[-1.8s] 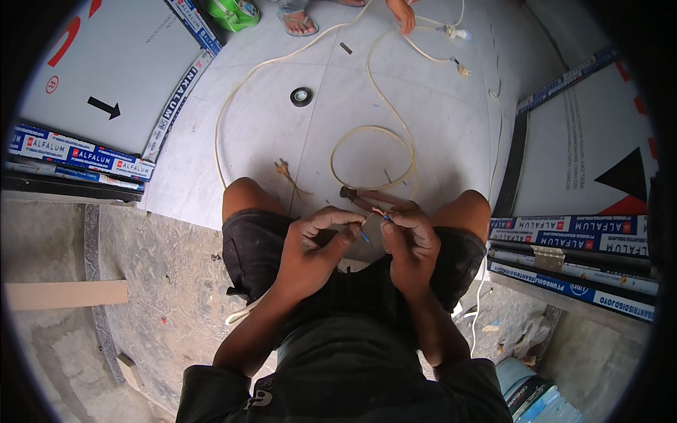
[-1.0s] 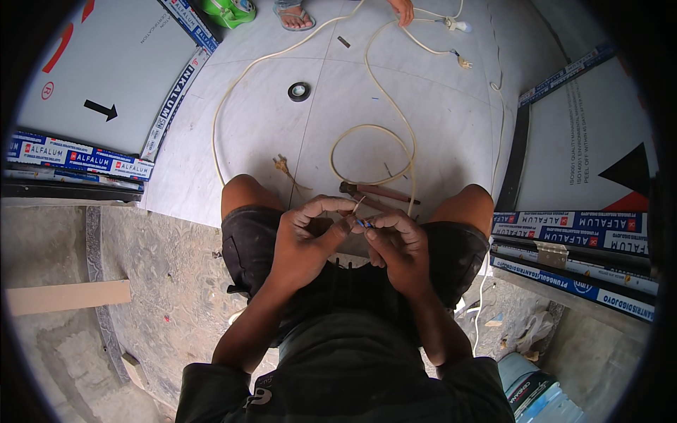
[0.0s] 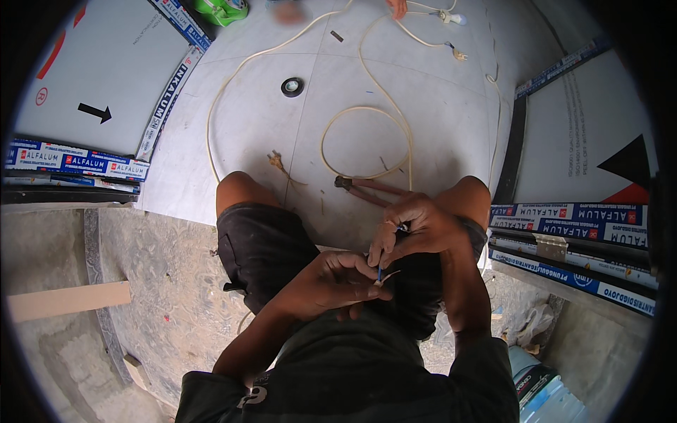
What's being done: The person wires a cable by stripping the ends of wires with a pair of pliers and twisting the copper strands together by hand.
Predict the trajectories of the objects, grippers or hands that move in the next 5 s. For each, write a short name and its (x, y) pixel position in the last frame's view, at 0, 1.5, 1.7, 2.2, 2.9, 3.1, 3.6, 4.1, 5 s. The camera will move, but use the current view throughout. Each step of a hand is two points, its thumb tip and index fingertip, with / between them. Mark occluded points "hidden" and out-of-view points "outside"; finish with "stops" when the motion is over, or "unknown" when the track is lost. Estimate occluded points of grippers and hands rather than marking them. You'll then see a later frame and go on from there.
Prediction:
left hand: (373, 289)/(377, 284) (345, 231)/(355, 221) (360, 248)/(375, 239) (356, 252)/(362, 240) (359, 249)/(364, 229) (361, 250)/(368, 227) (360, 251)/(365, 231) stops
right hand: (385, 255)/(393, 247) (398, 220)/(397, 209) (388, 221)/(386, 213) (382, 235)/(374, 229) (376, 239)/(366, 236) (375, 240)/(367, 237) (375, 241)/(370, 238) (378, 241)/(373, 234) (372, 244)/(373, 237)

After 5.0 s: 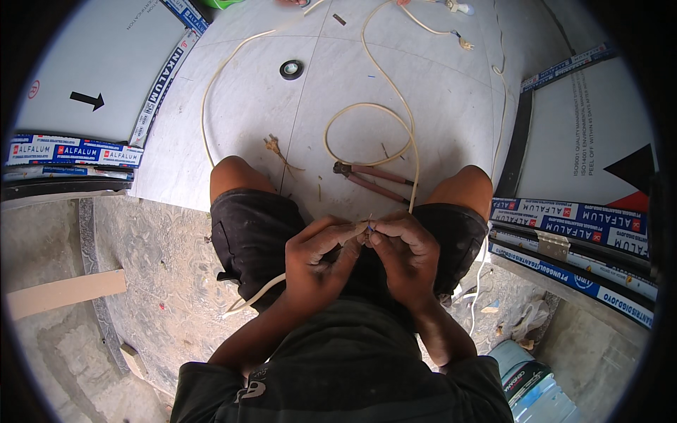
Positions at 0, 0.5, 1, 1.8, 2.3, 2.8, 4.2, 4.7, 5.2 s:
left hand: (356, 240)/(366, 225) (358, 241)/(364, 220) (354, 242)/(366, 224) (367, 257)/(373, 234) (370, 240)/(364, 224) (365, 238)/(367, 227) (377, 292)/(381, 288) (379, 288)/(380, 282) (373, 273)/(377, 269)
right hand: (373, 236)/(374, 228) (378, 236)/(374, 232) (365, 241)/(371, 224) (378, 237)/(380, 226) (376, 232)/(378, 222) (378, 231)/(382, 226) (397, 254)/(391, 242) (397, 280)/(394, 276) (410, 258)/(403, 241)

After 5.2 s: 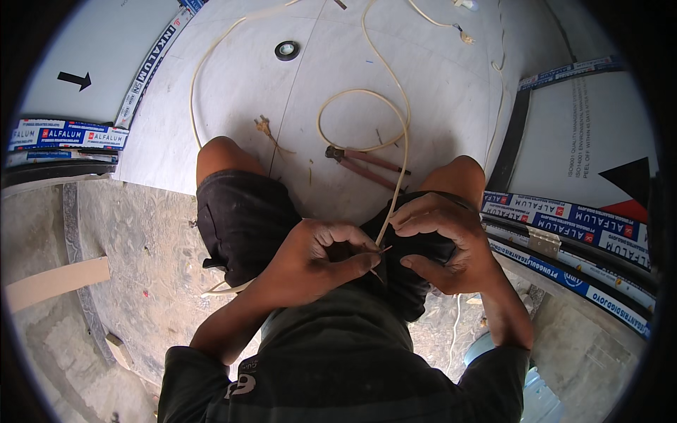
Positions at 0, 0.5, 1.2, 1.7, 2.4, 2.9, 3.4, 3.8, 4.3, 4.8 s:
long cream cable: (195, 77) (198, 76) (198, 77) (196, 95) (203, 73) stops
left hand: (371, 261)/(375, 258) (376, 266)/(380, 267) (368, 266)/(374, 262) (370, 273)/(376, 271) (375, 267)/(377, 264) (378, 277)/(381, 276) (372, 271)/(374, 269) (372, 271)/(373, 268) (373, 285)/(375, 281) (373, 285)/(373, 285)
right hand: (410, 247)/(406, 230) (391, 263)/(391, 253) (401, 244)/(395, 234) (390, 266)/(389, 264) (390, 266)/(381, 265) (396, 271)/(392, 269) (396, 248)/(389, 257) (385, 263)/(387, 267) (388, 280)/(394, 269) (387, 281)/(388, 273)

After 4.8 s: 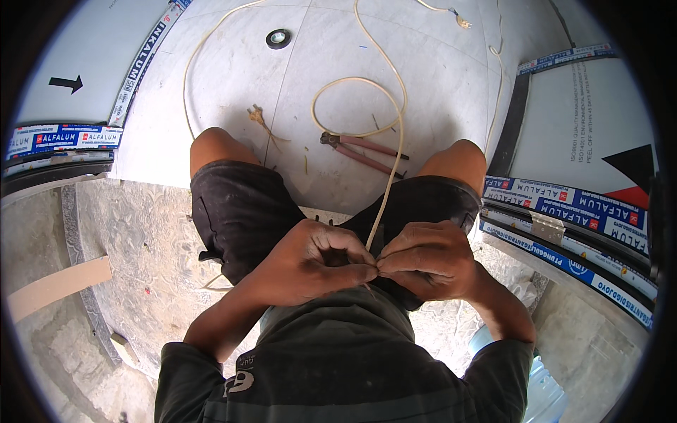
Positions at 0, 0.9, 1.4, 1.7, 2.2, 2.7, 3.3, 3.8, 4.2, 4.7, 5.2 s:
pink-handled cutting pliers: (353, 146) (353, 146) (353, 146) (353, 146) (353, 146) (353, 146) (353, 146) (351, 146) (376, 112) (396, 225) (389, 239)
long cream cable: (187, 69) (184, 60) (183, 57) (176, 62) (164, 71) (164, 76) (162, 77) (165, 81) (152, 96) (166, 92) (170, 114)
cream cable with bulb socket: (403, 106) (404, 95) (408, 94) (401, 91) (398, 88) (400, 91) (396, 92) (385, 96) (368, 83) (371, 90) (367, 92)
left hand: (370, 274)/(371, 274) (343, 229)/(348, 221) (358, 237)/(361, 225) (363, 242)/(362, 230) (363, 238)/(361, 225) (365, 241)/(358, 227) (350, 234)/(345, 226) (325, 230)/(320, 226) (307, 216)/(302, 218) (330, 223)/(326, 213) (331, 236)/(326, 224)
right hand: (385, 270)/(385, 262) (362, 237)/(357, 218) (371, 226)/(367, 219) (373, 226)/(374, 223) (375, 222)/(375, 218) (372, 224)/(375, 220) (364, 214)/(374, 216) (359, 160)/(348, 140) (365, 115)/(369, 119) (415, 274)/(399, 237) (428, 273)/(422, 258)

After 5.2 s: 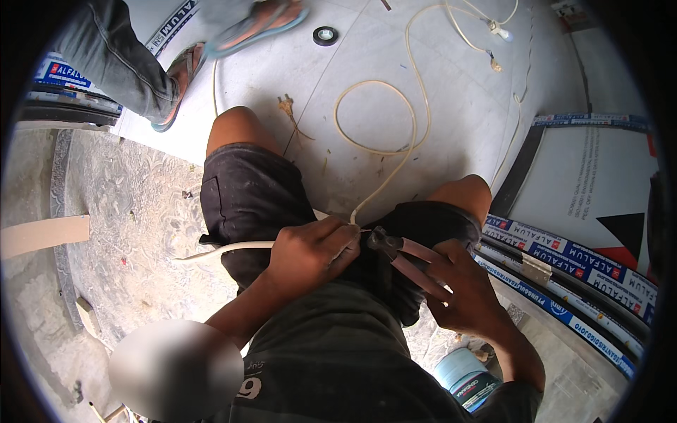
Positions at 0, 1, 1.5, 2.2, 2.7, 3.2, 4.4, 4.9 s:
pink-handled cutting pliers: (408, 257) (412, 249) (415, 244) (417, 243) (405, 230) (410, 245) (377, 235) (369, 255)
long cream cable: (215, 76) (219, 53) (220, 52) (224, 51) (222, 48) (224, 44) (241, 44) (242, 42)
cream cable with bulb socket: (421, 116) (422, 118) (422, 119) (425, 119) (424, 118) (425, 113) (428, 134) (430, 132)
left hand: (353, 244)/(353, 232) (355, 244)/(360, 233) (355, 250)/(362, 236) (358, 249)/(365, 237) (360, 233)/(358, 226) (348, 205)/(346, 199) (344, 270)/(342, 272) (350, 287)/(336, 290)
right hand: (435, 293)/(434, 279) (444, 280)/(443, 268) (460, 268)/(449, 254) (463, 265)/(451, 243) (439, 259)/(441, 240) (417, 277)/(419, 238) (358, 267)/(355, 267) (354, 285)/(359, 278)

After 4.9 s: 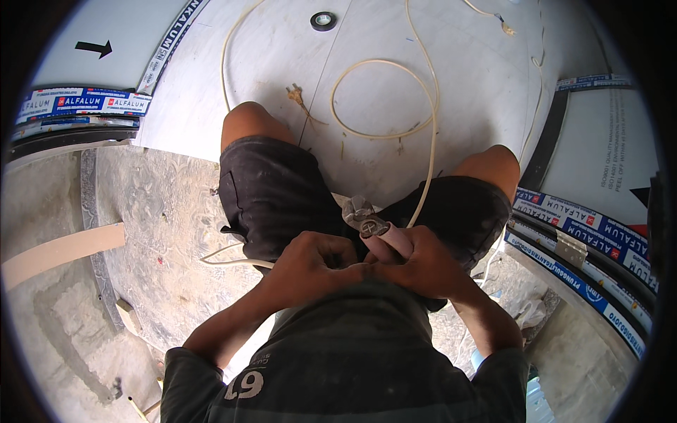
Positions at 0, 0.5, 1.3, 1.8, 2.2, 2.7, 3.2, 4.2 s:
pink-handled cutting pliers: (383, 237) (393, 260) (421, 228) (428, 219) (420, 222) (434, 198) (432, 176) (401, 173)
long cream cable: (225, 44) (231, 56) (238, 58) (236, 51) (236, 46) (227, 40) (215, 38) (199, 50)
cream cable with bulb socket: (436, 100) (431, 108) (437, 108) (437, 106) (439, 106) (438, 100) (434, 91) (409, 79)
left hand: (365, 271)/(352, 275) (369, 295)/(363, 285) (384, 262)/(378, 243) (382, 255)/(382, 244) (382, 244)/(384, 234) (345, 204)/(356, 193) (384, 184)/(389, 175) (327, 101)/(347, 114)
right hand: (368, 270)/(375, 261) (381, 283)/(385, 274) (398, 254)/(399, 247) (397, 241)/(396, 239) (394, 245)/(395, 243) (397, 228)/(394, 219) (403, 172)/(387, 166) (420, 121)/(427, 104)

